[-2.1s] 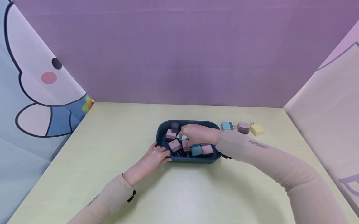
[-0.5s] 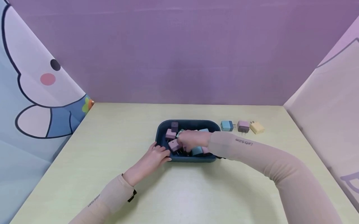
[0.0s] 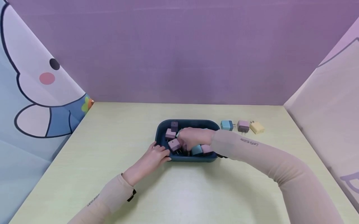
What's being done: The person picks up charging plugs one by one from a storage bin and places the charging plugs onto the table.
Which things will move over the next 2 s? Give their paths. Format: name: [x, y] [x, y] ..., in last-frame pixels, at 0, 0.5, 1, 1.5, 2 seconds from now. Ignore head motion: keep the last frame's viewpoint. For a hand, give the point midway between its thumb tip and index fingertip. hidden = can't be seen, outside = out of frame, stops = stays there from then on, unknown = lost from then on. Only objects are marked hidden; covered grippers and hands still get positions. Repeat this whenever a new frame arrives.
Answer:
pink and purple charging plug: [185, 147] [185, 146] [188, 143] [194, 137] [203, 127]
right hand: [184, 148] [185, 147] [187, 144] [193, 139] [203, 129]

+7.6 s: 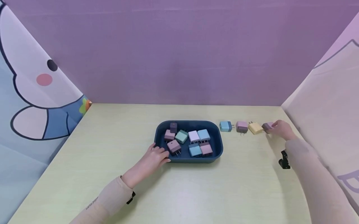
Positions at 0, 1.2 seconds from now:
right hand: [270, 129] [259, 118]

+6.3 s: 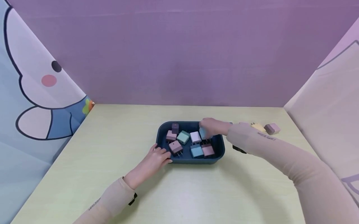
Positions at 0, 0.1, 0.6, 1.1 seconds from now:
light blue charging plug: hidden [204, 132] [207, 129] [215, 126]

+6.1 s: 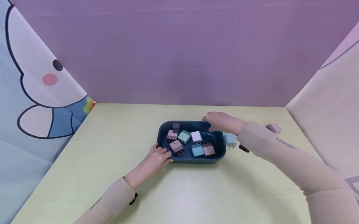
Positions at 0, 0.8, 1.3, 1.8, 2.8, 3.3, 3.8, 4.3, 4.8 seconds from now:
pink and purple charging plug: [177, 146] [177, 146] [177, 146] [177, 146] [175, 147] [175, 148] [176, 145] [181, 141] [188, 138]
right hand: [205, 127] [187, 133] [178, 140] [171, 144] [172, 151] [174, 151] [174, 146] [179, 141] [186, 138]

